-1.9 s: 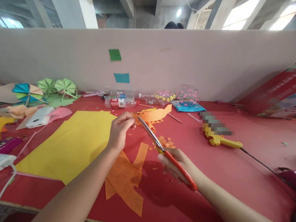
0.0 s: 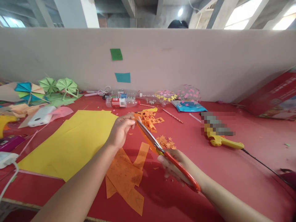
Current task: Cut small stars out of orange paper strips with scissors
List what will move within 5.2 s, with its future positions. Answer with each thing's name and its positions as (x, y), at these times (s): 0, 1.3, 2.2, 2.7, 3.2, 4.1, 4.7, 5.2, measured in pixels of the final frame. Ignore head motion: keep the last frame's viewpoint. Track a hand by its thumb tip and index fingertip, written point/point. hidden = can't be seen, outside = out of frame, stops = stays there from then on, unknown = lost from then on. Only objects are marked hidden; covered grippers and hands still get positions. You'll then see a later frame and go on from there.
red and yellow handled scissors: (165, 153) (165, 153) (165, 152) (165, 153) (165, 153) (172, 146) (170, 142) (175, 137)
orange paper strip with star outlines: (147, 136) (141, 136) (152, 126) (157, 127) (153, 126) (146, 131) (160, 150) (163, 155)
left hand: (135, 122)/(132, 128) (133, 120)/(128, 129) (138, 123)/(135, 134) (137, 124)/(133, 135) (136, 125)/(133, 135) (135, 125)/(130, 135) (152, 135)/(147, 144) (154, 141)/(148, 148)
right hand: (153, 158)/(165, 168) (152, 161)/(166, 167) (157, 157)/(165, 170) (154, 157)/(166, 168) (154, 158)/(166, 168) (158, 152)/(170, 161) (162, 151)/(171, 154) (166, 145)/(172, 149)

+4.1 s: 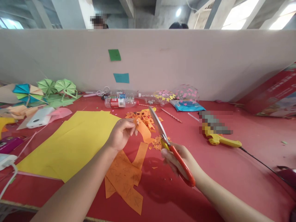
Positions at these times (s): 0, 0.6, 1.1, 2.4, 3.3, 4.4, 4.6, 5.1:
red and yellow handled scissors: (170, 146) (169, 142) (173, 137) (169, 140) (169, 155) stops
orange paper strip with star outlines: (144, 131) (158, 150) (161, 155) (141, 137) (135, 137) (143, 142) (141, 140) (141, 141)
left hand: (133, 125)/(128, 135) (150, 135)/(146, 143) (152, 141)/(147, 147) (144, 127)/(144, 127) (136, 121)/(135, 124) (142, 126)/(141, 132) (141, 126)/(136, 135) (141, 126)/(134, 136)
right hand: (157, 151)/(169, 160) (161, 150)/(170, 153) (164, 145)/(170, 148) (161, 143)/(174, 147) (162, 161)/(177, 166) (160, 160)/(177, 168) (160, 163)/(177, 169) (160, 160)/(175, 170)

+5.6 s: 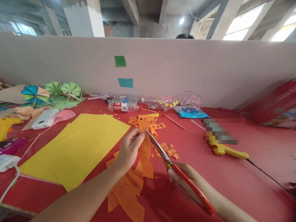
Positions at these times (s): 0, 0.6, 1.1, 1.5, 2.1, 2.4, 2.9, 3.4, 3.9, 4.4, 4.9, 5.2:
orange paper strip with star outlines: (145, 148) (146, 148) (146, 148) (145, 148) (154, 147) (160, 150) (162, 149) (162, 147) (163, 147) (156, 148) (138, 137) (137, 135)
left hand: (145, 133)/(140, 142) (144, 133)/(137, 143) (144, 133)/(137, 143) (142, 132)/(136, 142) (144, 135)/(144, 142) (144, 133)/(145, 146) (146, 134)/(146, 148) (146, 134)/(146, 148) (146, 135)/(146, 149) (144, 134)/(143, 145) (140, 128)/(140, 133) (142, 128)/(140, 135)
right hand: (165, 167)/(176, 183) (161, 168)/(176, 182) (161, 169)/(177, 181) (161, 169)/(177, 181) (167, 168)/(174, 184) (164, 172)/(176, 183) (167, 167)/(176, 184) (163, 167)/(174, 187) (167, 169)/(176, 186) (161, 172)/(176, 183) (160, 169)/(178, 181) (163, 169)/(179, 181)

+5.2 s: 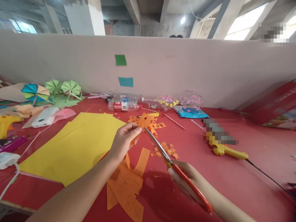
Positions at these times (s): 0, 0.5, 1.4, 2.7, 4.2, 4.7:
orange paper strip with star outlines: (136, 134) (125, 156) (124, 158) (124, 155) (145, 150) (147, 149)
left hand: (142, 127)/(140, 134) (142, 131)/(139, 136) (142, 132)/(139, 136) (139, 131)/(137, 136) (143, 132)/(139, 140) (145, 134)/(143, 141)
right hand: (162, 168)/(178, 180) (167, 172)/(179, 183) (166, 173)/(180, 185) (162, 173)/(180, 184) (163, 167)/(175, 184) (161, 169)/(172, 186)

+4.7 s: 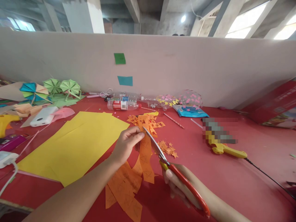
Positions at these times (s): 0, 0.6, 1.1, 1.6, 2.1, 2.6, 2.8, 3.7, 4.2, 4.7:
red and yellow handled scissors: (170, 165) (171, 166) (172, 162) (171, 164) (171, 164) (171, 165) (172, 164) (185, 157) (173, 162) (172, 164)
orange paper strip with star outlines: (146, 149) (143, 148) (133, 140) (123, 153) (122, 154) (120, 155) (120, 155) (154, 120) (131, 119) (125, 117)
left hand: (144, 133)/(142, 140) (143, 134)/(142, 139) (141, 129)/(140, 133) (140, 130)/(139, 134) (140, 131)/(138, 134) (139, 132)/(138, 135) (139, 133)/(138, 135) (148, 147)/(145, 150) (140, 126)/(142, 138) (140, 129)/(136, 140)
right hand: (160, 169)/(171, 185) (158, 168)/(172, 183) (159, 166)/(174, 179) (162, 166)/(174, 181) (163, 169)/(175, 181) (166, 168)/(173, 183) (167, 167)/(174, 183) (187, 154)/(184, 180) (168, 164)/(176, 181) (165, 166)/(176, 183)

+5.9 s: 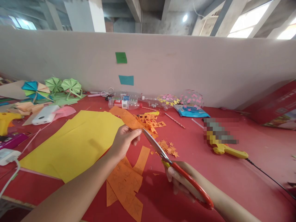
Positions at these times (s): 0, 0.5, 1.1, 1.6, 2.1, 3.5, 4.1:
orange paper strip with star outlines: (127, 117) (128, 117) (125, 118) (121, 131) (120, 133) (124, 115) (127, 114)
left hand: (141, 130)/(138, 139) (141, 130)/(138, 137) (139, 129)/(138, 140) (142, 130)/(144, 141) (142, 130)/(143, 143) (139, 127)/(139, 137) (140, 129)/(139, 138)

